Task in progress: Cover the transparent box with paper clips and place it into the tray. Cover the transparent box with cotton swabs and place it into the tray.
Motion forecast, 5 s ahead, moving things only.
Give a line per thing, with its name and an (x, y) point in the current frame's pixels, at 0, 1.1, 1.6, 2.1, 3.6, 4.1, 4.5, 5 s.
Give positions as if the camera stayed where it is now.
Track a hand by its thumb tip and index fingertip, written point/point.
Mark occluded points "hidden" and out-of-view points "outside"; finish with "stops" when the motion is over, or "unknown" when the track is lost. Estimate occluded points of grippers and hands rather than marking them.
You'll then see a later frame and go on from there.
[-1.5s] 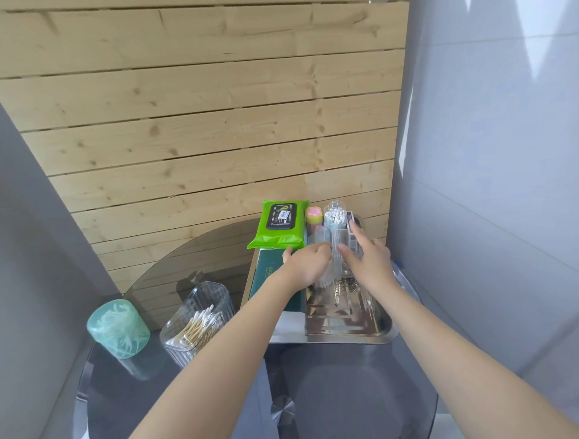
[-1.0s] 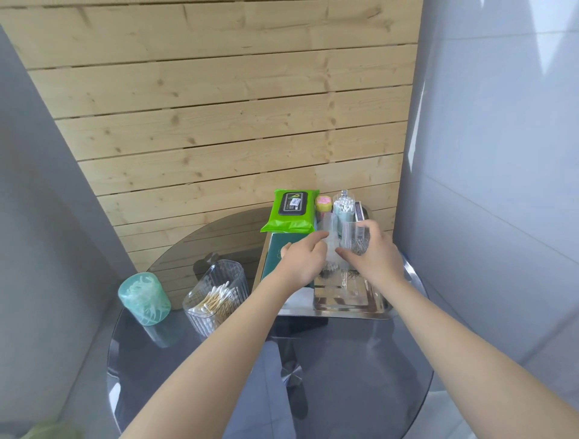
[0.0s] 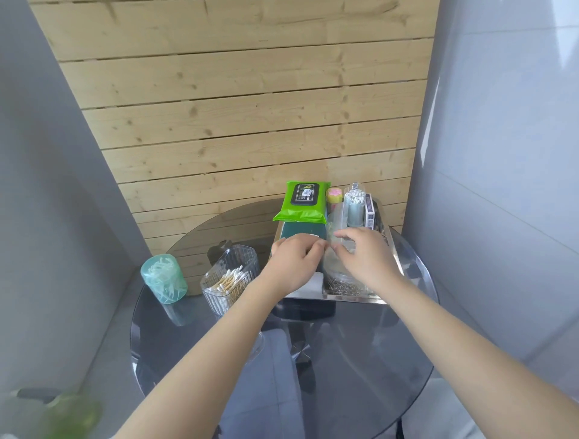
clear ribbed cotton swab box: (230, 281) (262, 279) (289, 325) (282, 328) (285, 324) (290, 312) (296, 287) (360, 232)
clear oblong lid: hidden (219, 359) (219, 364) (230, 311) (277, 301) (273, 296) (290, 266) (363, 205)
left hand: (316, 240)/(329, 251) (250, 294)/(240, 237) (223, 345)/(216, 346) (238, 296)/(243, 287) (278, 308)/(283, 264) (270, 272)/(277, 247) (271, 264)/(288, 275) (335, 204)/(340, 209)
right hand: (333, 242)/(332, 233) (261, 284)/(258, 247) (294, 336)/(283, 294) (284, 329)/(275, 290) (280, 308)/(274, 279) (294, 295)/(285, 269) (319, 246)/(297, 258) (379, 205)/(364, 208)

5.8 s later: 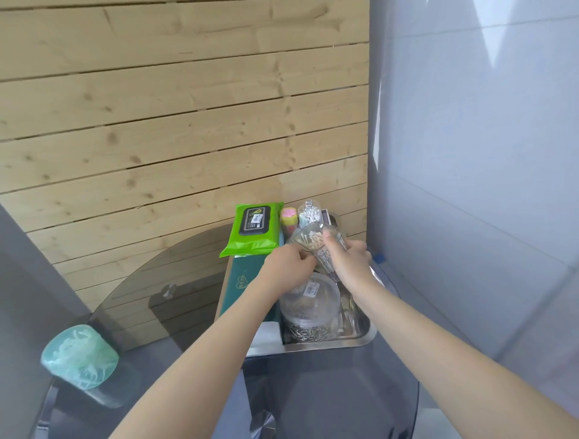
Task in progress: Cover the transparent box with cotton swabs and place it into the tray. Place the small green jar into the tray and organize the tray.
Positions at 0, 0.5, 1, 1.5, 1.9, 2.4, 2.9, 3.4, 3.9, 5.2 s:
round clear paper clip box: (310, 308) (310, 308) (310, 308) (310, 308) (310, 308) (310, 308) (310, 308) (310, 308) (310, 308) (279, 314)
clear ribbed cotton swab box: (319, 244) (318, 243) (318, 245) (320, 248) (320, 248) (320, 248) (320, 248) (320, 248) hidden (300, 254)
clear oblong lid: (318, 234) (318, 234) (317, 237) (318, 243) (318, 243) (318, 243) (318, 243) hidden hidden (298, 244)
small green jar: (81, 357) (81, 357) (81, 357) (81, 357) (91, 353) (103, 349) (212, 303) (292, 259) (289, 249) (265, 260)
metal tray with toiletries: (296, 295) (296, 295) (296, 295) (296, 295) (296, 295) (296, 295) (296, 295) (296, 295) (296, 295) (258, 298)
left hand: (308, 257)/(303, 270) (312, 258)/(297, 233) (324, 260)/(313, 261) (228, 280)/(235, 261) (101, 341)/(96, 310) (109, 351)/(89, 327) (220, 305)/(206, 261) (282, 257)/(272, 226) (283, 244)/(278, 232) (223, 292)/(216, 285)
right hand: (324, 230)/(340, 243) (311, 247)/(333, 265) (325, 248)/(333, 255) (266, 276)/(265, 264) (183, 331)/(180, 317) (180, 349)/(175, 334) (210, 323)/(218, 258) (284, 263)/(305, 227) (293, 236)/(297, 225) (293, 272)/(318, 261)

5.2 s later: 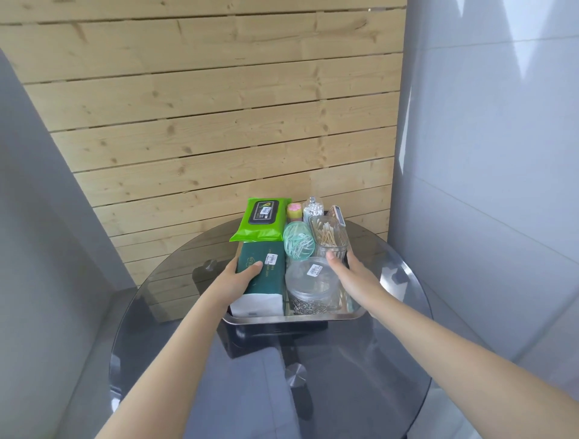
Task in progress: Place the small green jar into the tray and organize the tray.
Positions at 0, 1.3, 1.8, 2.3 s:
round clear paper clip box: (312, 284) (194, 337) (186, 340) (188, 339)
clear ribbed cotton swab box: (329, 238) (213, 274) (203, 279) (203, 280)
clear oblong lid: (329, 228) (208, 266) (199, 270) (199, 270)
small green jar: (299, 240) (172, 287) (163, 291) (165, 291)
metal tray with toiletries: (293, 271) (171, 325) (162, 330) (164, 329)
left hand: (263, 264)/(254, 260) (130, 329)/(125, 330) (118, 332)/(114, 333) (115, 328)/(94, 321)
right hand: (326, 249)/(346, 245) (205, 316)/(234, 283) (197, 328)/(231, 287) (199, 313)/(230, 281)

